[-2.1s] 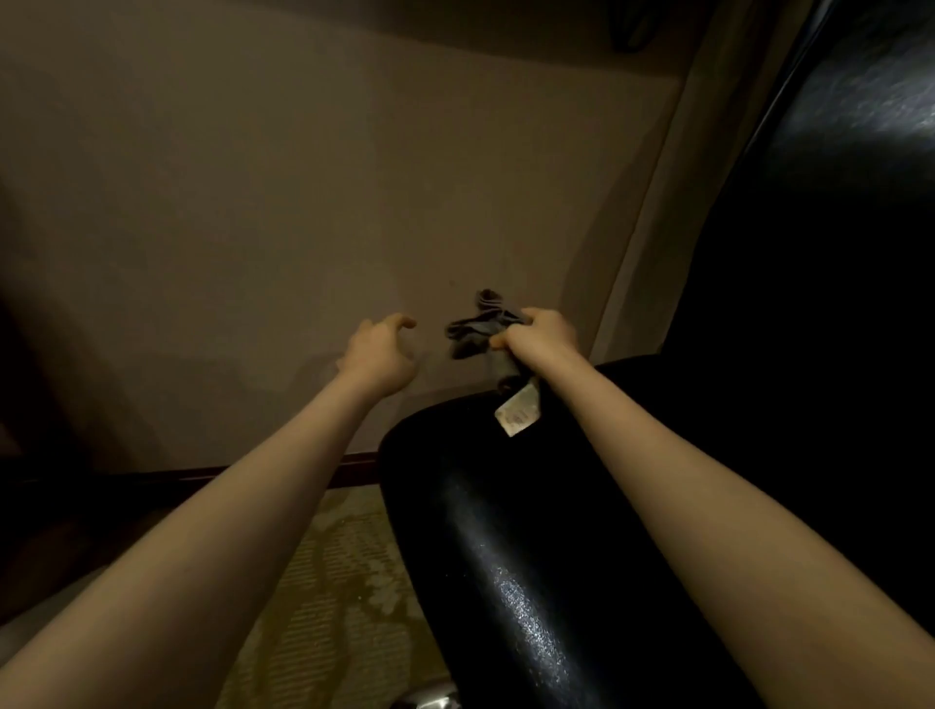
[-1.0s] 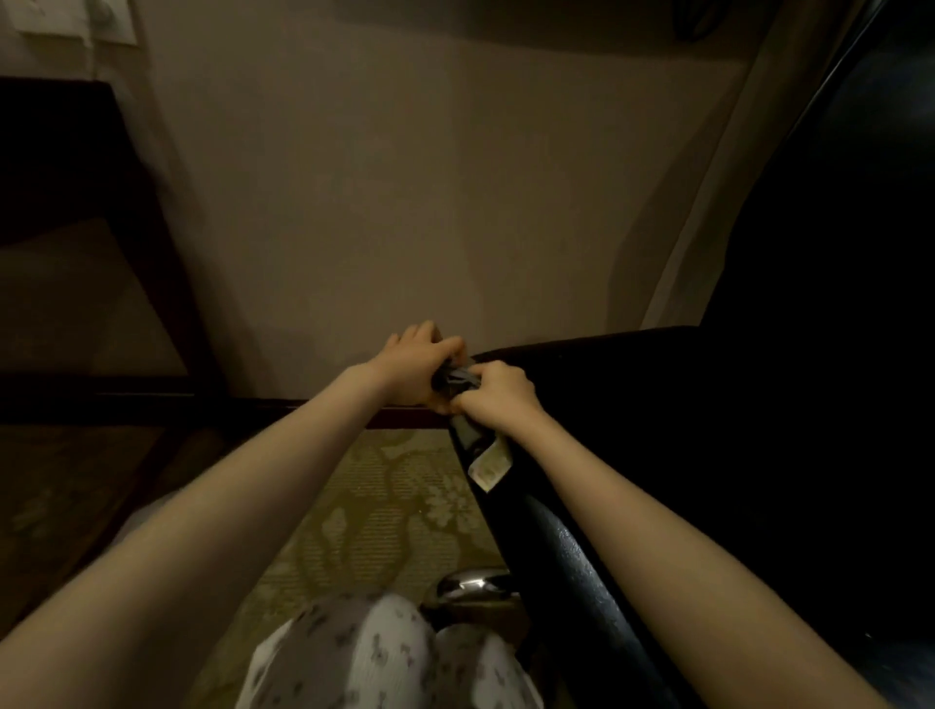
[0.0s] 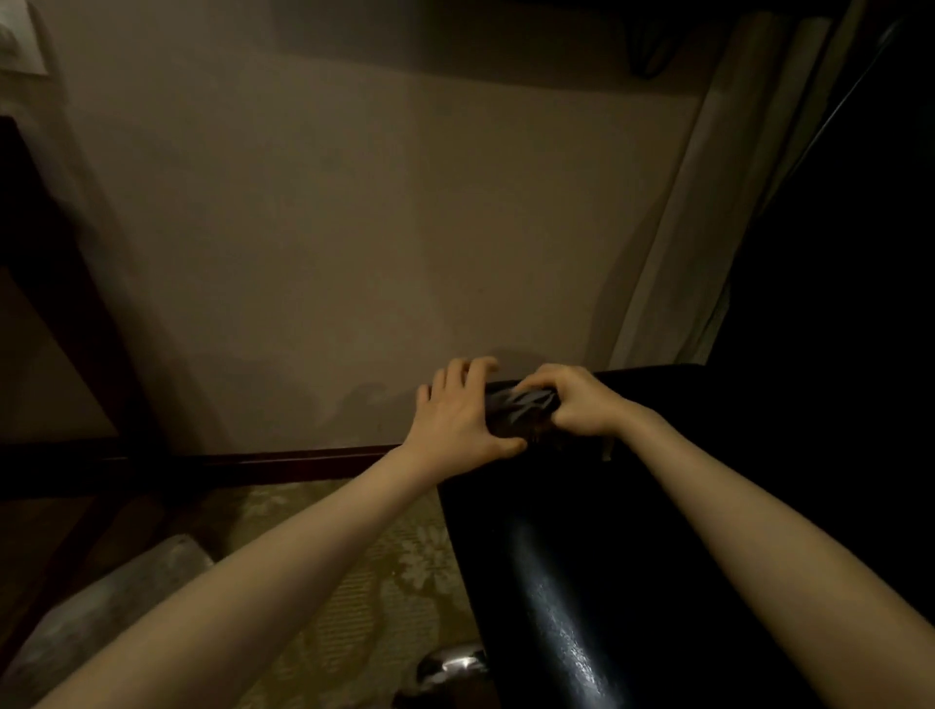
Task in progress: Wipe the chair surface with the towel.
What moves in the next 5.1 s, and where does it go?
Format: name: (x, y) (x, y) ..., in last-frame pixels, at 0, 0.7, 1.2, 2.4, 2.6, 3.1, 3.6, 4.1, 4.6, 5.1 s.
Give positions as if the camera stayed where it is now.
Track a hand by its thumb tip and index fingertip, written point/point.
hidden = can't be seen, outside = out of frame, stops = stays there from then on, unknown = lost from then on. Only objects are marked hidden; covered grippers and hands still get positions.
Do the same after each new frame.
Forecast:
gray towel with white tag: (526, 405) (579, 351) (595, 384) (527, 300) (602, 314) (552, 389) (524, 334) (482, 366) (504, 404) (350, 550)
left hand: (525, 441)/(499, 365) (498, 460)/(483, 416) (555, 426)/(536, 385) (549, 432)/(530, 398) (550, 430)/(531, 401) (470, 389)/(475, 372) (467, 366)/(460, 337) (402, 390)/(414, 362) (415, 418)/(443, 409) (372, 436)/(391, 431)
right hand: (537, 422)/(507, 396) (607, 367)/(586, 331) (633, 389)/(607, 374) (540, 306)/(538, 310) (612, 305)/(618, 303) (551, 371)/(575, 370) (534, 334)/(540, 318) (494, 367)/(494, 362) (522, 425)/(530, 396) (361, 567)/(386, 531)

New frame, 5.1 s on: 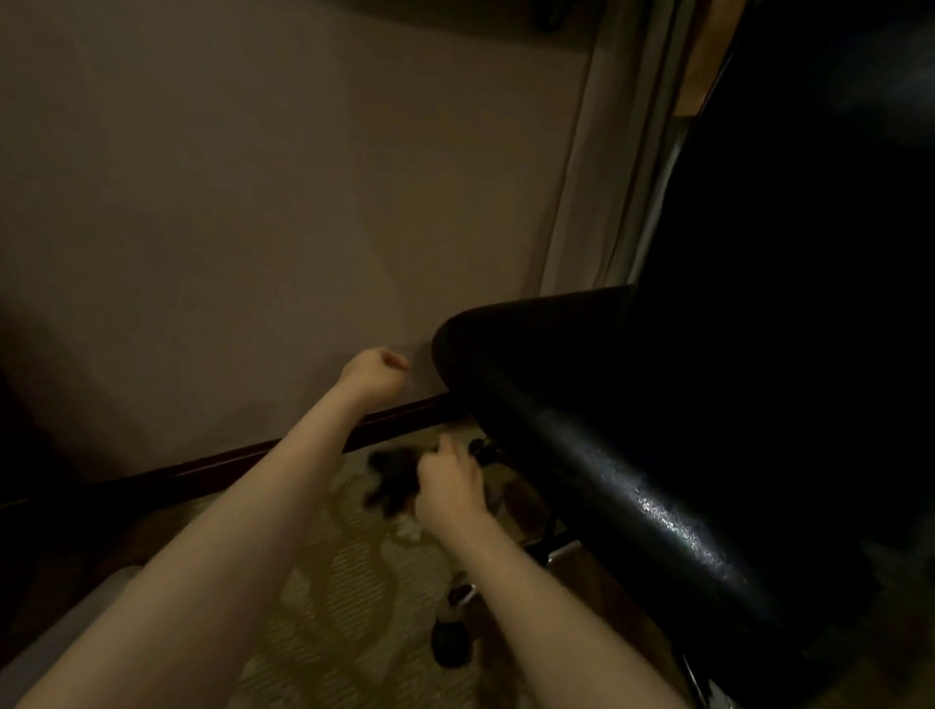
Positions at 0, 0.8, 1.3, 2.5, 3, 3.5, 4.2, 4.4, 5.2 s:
gray towel with white tag: (399, 479) (473, 375) (492, 300) (508, 431) (494, 408) (526, 547) (713, 487) (682, 531) (682, 497)
left hand: (394, 370)/(408, 365) (446, 371)/(445, 358) (395, 362)/(404, 337) (465, 461)/(462, 415) (497, 424)/(491, 375) (514, 575)/(541, 523) (675, 497)/(690, 461) (634, 554)/(646, 520) (627, 489)/(650, 468)
right hand: (418, 489)/(426, 456) (483, 375)/(474, 354) (507, 313)/(516, 310) (473, 463)/(470, 424) (514, 431)/(500, 374) (544, 581)/(532, 527) (718, 500)/(708, 440) (708, 554)/(683, 485) (682, 503)/(671, 445)

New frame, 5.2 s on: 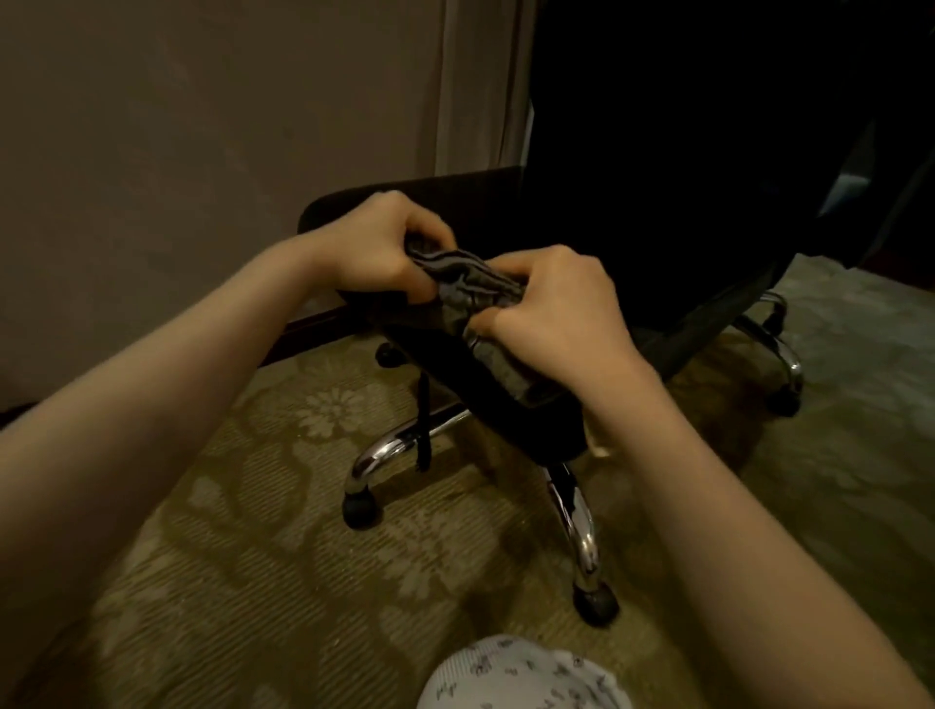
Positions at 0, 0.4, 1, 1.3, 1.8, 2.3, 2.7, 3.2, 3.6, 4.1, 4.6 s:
gray towel with white tag: (476, 301) (449, 355) (404, 346) (527, 263) (641, 250) (574, 253) (480, 243) (366, 245) (328, 219) (418, 196) (324, 233)
black leather swivel chair: (584, 241) (584, 241) (584, 241) (584, 241) (584, 241) (604, 243) (609, 274) (609, 287) (627, 277) stops
left hand: (434, 303)/(455, 284) (403, 377)/(427, 360) (379, 336)/(390, 323) (492, 248)/(514, 225) (563, 235)/(582, 235) (520, 209)/(537, 203) (455, 245)/(494, 221) (338, 239)/(360, 226) (288, 211)/(309, 200) (400, 206)/(414, 187) (296, 202)/(289, 211)
right hand: (467, 298)/(462, 253) (463, 441)/(453, 383) (404, 358)/(391, 314) (529, 274)/(532, 218) (654, 264)/(666, 236) (583, 254)/(598, 230) (469, 239)/(483, 217) (359, 251)/(361, 220) (324, 224)/(320, 186) (430, 205)/(427, 191) (322, 223)/(323, 226)

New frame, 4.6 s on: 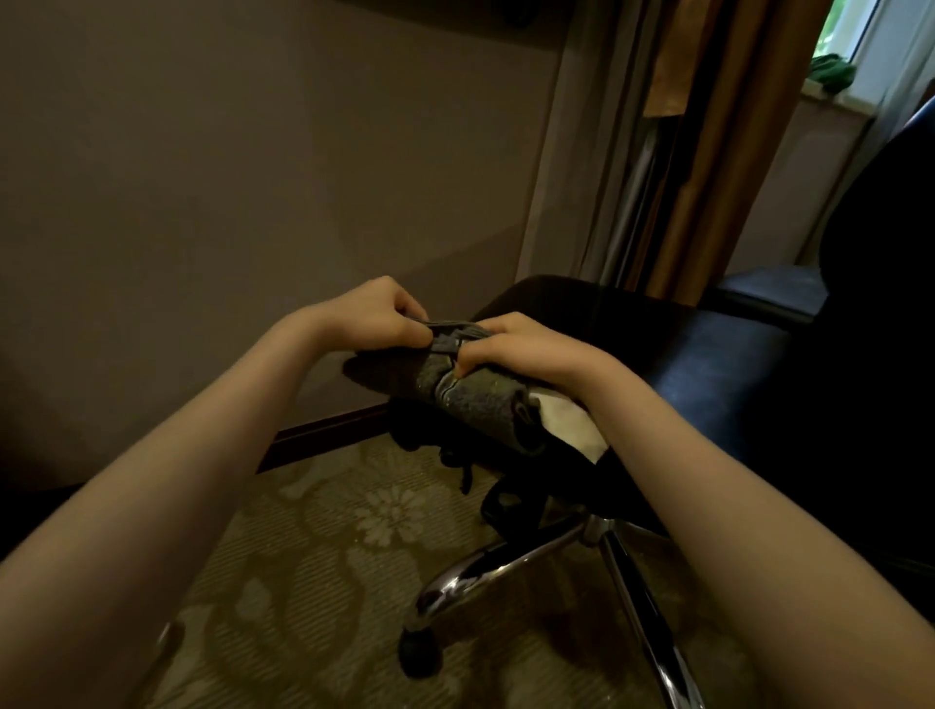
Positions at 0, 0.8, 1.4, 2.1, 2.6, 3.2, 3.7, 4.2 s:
gray towel with white tag: (453, 376) outside outside hidden hidden outside outside outside
left hand: (425, 339)/(423, 353) outside outside unknown
right hand: (454, 368)/(453, 369) outside outside unknown

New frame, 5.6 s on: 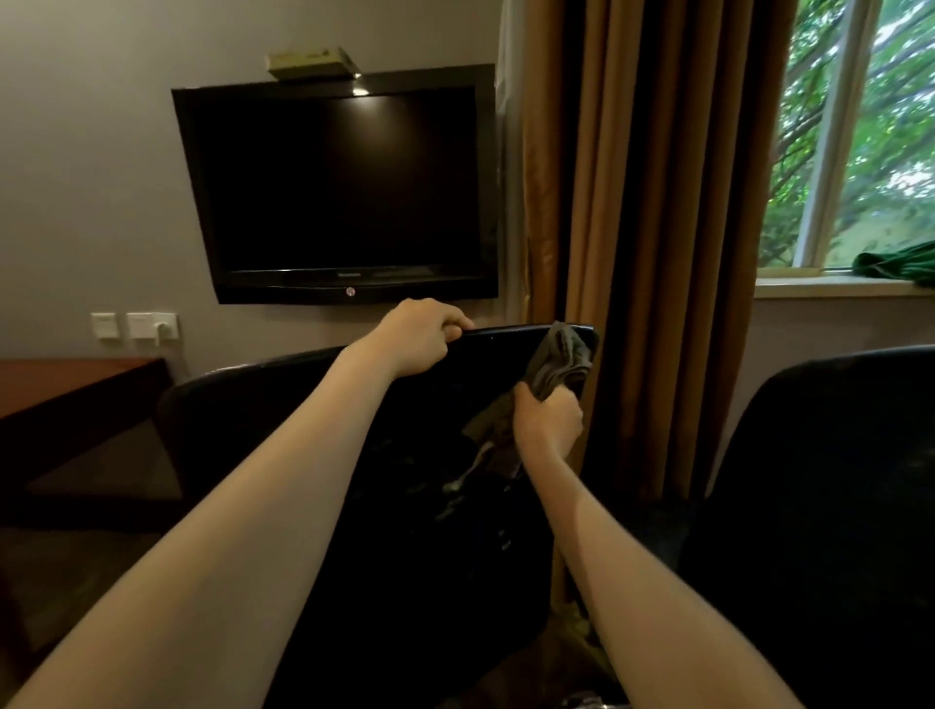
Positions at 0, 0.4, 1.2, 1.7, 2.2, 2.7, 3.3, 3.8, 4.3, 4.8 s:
gray towel with white tag: (555, 368) (488, 397) (271, 468) (252, 373) (307, 479) (299, 329) (214, 400) (215, 414) (294, 487) (276, 491)
left hand: (452, 328)/(474, 324) (443, 340)/(467, 304) (200, 380)/(240, 349) (173, 383)/(194, 373) (163, 399)/(176, 364) (246, 367)/(240, 269) (183, 407)/(160, 340) (146, 448)/(165, 412) (243, 521)/(253, 494) (184, 409)/(182, 357)
right hand: (527, 382)/(534, 388) (492, 426)/(500, 409) (285, 510)/(279, 443) (262, 418)/(250, 359) (323, 512)/(300, 453) (333, 335)/(344, 309) (227, 445)/(223, 382) (231, 437)/(203, 404) (334, 505)/(287, 485) (293, 500)/(251, 476)

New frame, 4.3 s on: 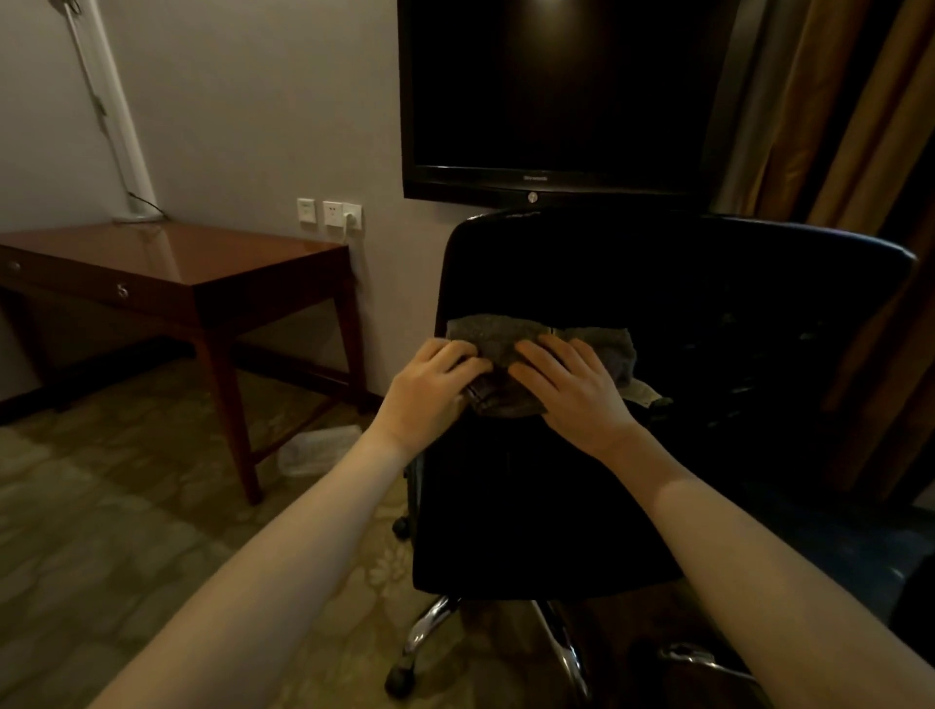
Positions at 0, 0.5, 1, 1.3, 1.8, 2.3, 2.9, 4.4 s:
gray towel with white tag: (519, 363) (525, 356) (504, 486) (508, 387) (560, 436) (667, 290) (680, 363) (813, 323)
left hand: (469, 382)/(488, 358) (457, 258)/(462, 206) (449, 272)/(463, 217) (451, 279)/(462, 214) (499, 310)/(507, 215) (570, 340)/(620, 252) (635, 410)/(676, 328) (722, 243)/(737, 189)
right hand: (546, 390)/(517, 358) (534, 370)/(510, 335) (506, 491)/(481, 475) (506, 389)/(481, 356) (561, 444)/(514, 428) (671, 327)/(698, 271) (666, 369)/(684, 324) (849, 349)/(884, 291)

